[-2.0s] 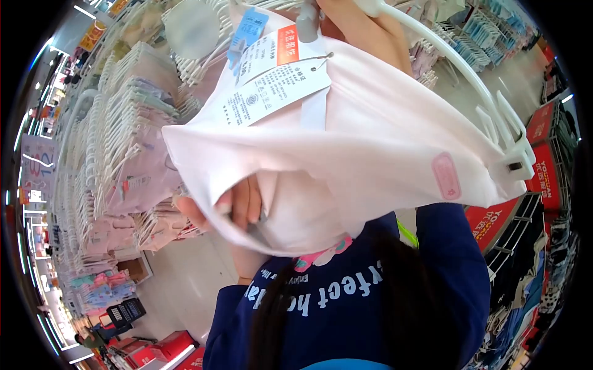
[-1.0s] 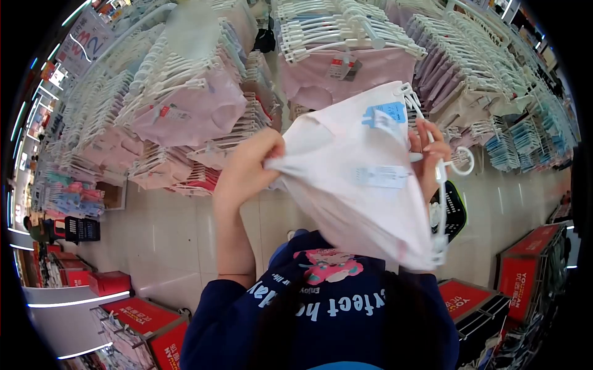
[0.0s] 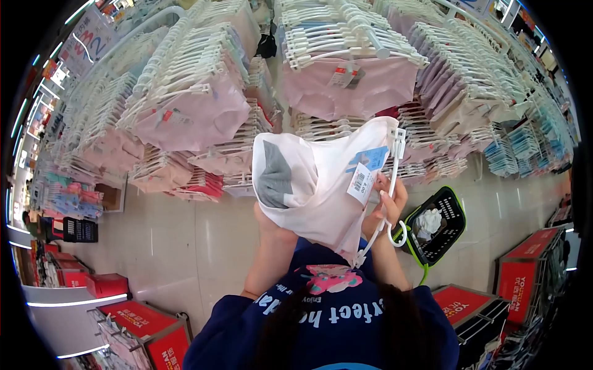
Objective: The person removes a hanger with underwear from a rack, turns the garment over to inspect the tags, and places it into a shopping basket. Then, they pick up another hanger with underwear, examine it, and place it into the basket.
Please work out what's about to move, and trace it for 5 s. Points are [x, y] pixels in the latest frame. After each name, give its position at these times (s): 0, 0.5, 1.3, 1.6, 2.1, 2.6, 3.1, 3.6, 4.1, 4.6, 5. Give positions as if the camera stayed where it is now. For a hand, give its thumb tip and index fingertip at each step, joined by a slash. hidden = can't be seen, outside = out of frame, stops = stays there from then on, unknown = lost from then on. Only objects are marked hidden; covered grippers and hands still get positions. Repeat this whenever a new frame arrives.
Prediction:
pale pink underwear with blue tag: [329, 185] [320, 186] [327, 158] [298, 180] [298, 179] [401, 208] [374, 230] [364, 229] [364, 233] [359, 240] [381, 215]
white plastic clip hanger: [389, 199] [377, 194] [380, 199] [344, 213] [377, 178] [407, 173] [395, 215] [382, 219] [394, 212] [375, 196] [340, 202]
left hand: [259, 186]/[278, 160] [264, 196]/[272, 161] [257, 158]/[263, 143] [247, 167]/[250, 146] [236, 188]/[237, 170] [307, 173]/[299, 143] [343, 202]/[344, 198] [355, 223]/[359, 212] [340, 221]/[342, 203] [357, 211]/[357, 203] [337, 192]/[354, 191]
right hand: [378, 220]/[384, 191] [373, 202]/[376, 180] [366, 218]/[370, 197] [341, 226]/[344, 206] [386, 173]/[367, 157] [428, 168]/[401, 178] [421, 198]/[418, 180] [367, 221]/[369, 212] [366, 213]/[362, 205] [329, 210]/[321, 195] [331, 223]/[329, 201]

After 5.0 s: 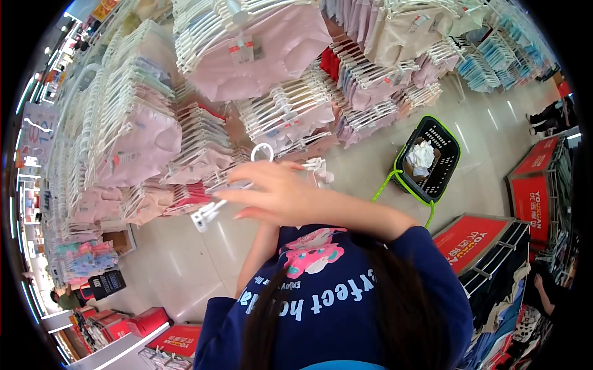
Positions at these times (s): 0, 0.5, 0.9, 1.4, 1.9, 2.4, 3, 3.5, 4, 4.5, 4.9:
pale pink underwear with blue tag: [320, 178] [297, 196] [295, 200] [281, 209] [276, 196] [307, 160] [370, 98] [350, 87] [340, 92] [359, 95] [352, 122]
white plastic clip hanger: [255, 183] [248, 176] [299, 119] [294, 118] [288, 117] [293, 113] stops
left hand: [262, 170]/[279, 164] [271, 170]/[289, 174] [287, 180]/[289, 181] [263, 200]/[262, 194] [266, 193]/[265, 187] [283, 152]/[276, 125] [244, 91]/[237, 62] [217, 65]/[229, 66] [253, 64]/[264, 49] [338, 110]/[351, 85] [361, 154]/[382, 121]
right hand: [243, 210]/[226, 192] [312, 182]/[305, 174] [351, 138]/[349, 130] [337, 117]/[335, 111] [328, 115]/[324, 106] [328, 185]/[318, 155] [437, 84]/[425, 82] [442, 45]/[424, 41] [421, 54]/[403, 56] [372, 103]/[354, 102] [371, 130]/[369, 119]

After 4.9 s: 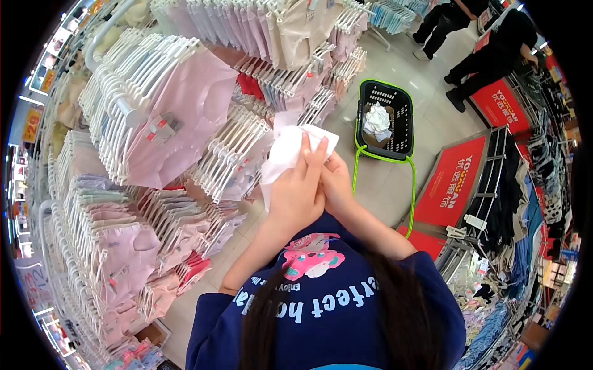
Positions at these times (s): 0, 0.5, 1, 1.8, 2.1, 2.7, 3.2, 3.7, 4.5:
pale pink underwear with blue tag: [292, 153] [321, 168] [327, 180] [296, 196] [309, 190] [374, 140] [390, 116] [379, 120] [379, 120]
left hand: [315, 180]/[319, 140] [261, 164]/[278, 137] [315, 213]/[324, 195] [294, 185]/[299, 179] [277, 169]/[276, 157] [309, 160]/[298, 141] [325, 147]/[315, 136] [327, 155]/[318, 149] [276, 227]/[274, 217]
right hand: [313, 153]/[307, 141] [339, 144]/[325, 134] [353, 159]/[348, 141] [307, 198]/[300, 186] [322, 185]/[315, 178] [386, 129]/[385, 125] [394, 110]/[395, 103] [370, 146]/[373, 137] [348, 229]/[349, 235]

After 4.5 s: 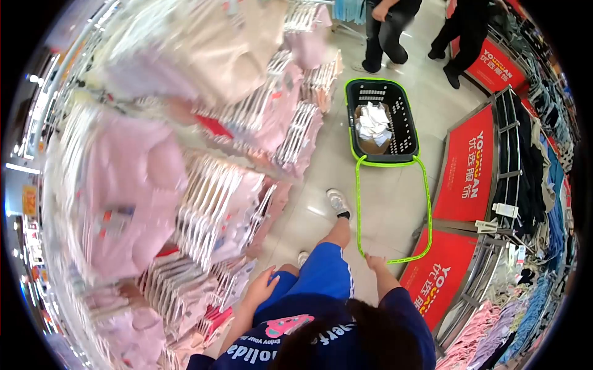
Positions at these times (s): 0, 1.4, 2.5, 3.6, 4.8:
black shopping basket with green handle: [382, 122] [328, 236] [269, 314] [286, 270] [284, 277]
pale pink underwear with tan tag on hanger: hidden [191, 294] [191, 294] [198, 309] [250, 355]
left hand: [278, 279]/[274, 268] [284, 364]/[279, 356] outside [182, 345]/[180, 341] outside
right hand: [366, 254]/[369, 259] [315, 330]/[321, 321] outside/[265, 369] outside/[295, 364] [282, 351]/[282, 342]

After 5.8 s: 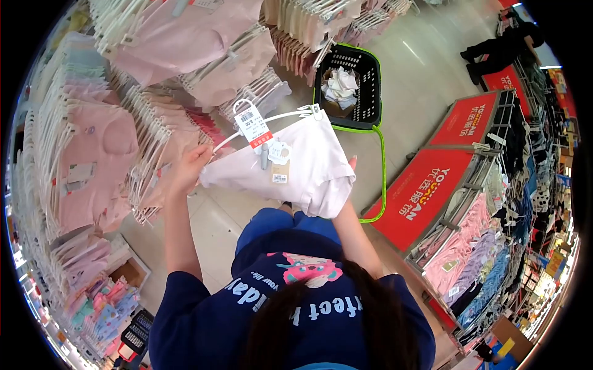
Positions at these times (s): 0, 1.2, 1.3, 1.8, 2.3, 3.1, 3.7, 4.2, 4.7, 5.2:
pale pink underwear with tan tag on hanger: [287, 166] [188, 219] [179, 229] [123, 246] [125, 212] [107, 209] [155, 169] [167, 192] [181, 292] [159, 280]
left hand: [211, 149]/[216, 156] [149, 234]/[156, 226] [140, 247]/[146, 235] [119, 224]/[136, 187] [132, 205]/[155, 165] [143, 189]/[182, 145] [151, 216]/[149, 196] [192, 242]/[185, 219] [163, 246]/[163, 215] [162, 260]/[174, 223]
right hand: [358, 158]/[319, 146] [204, 184]/[198, 173] [179, 186]/[181, 177] [60, 169]/[70, 164] [34, 157]/[47, 132] unknown

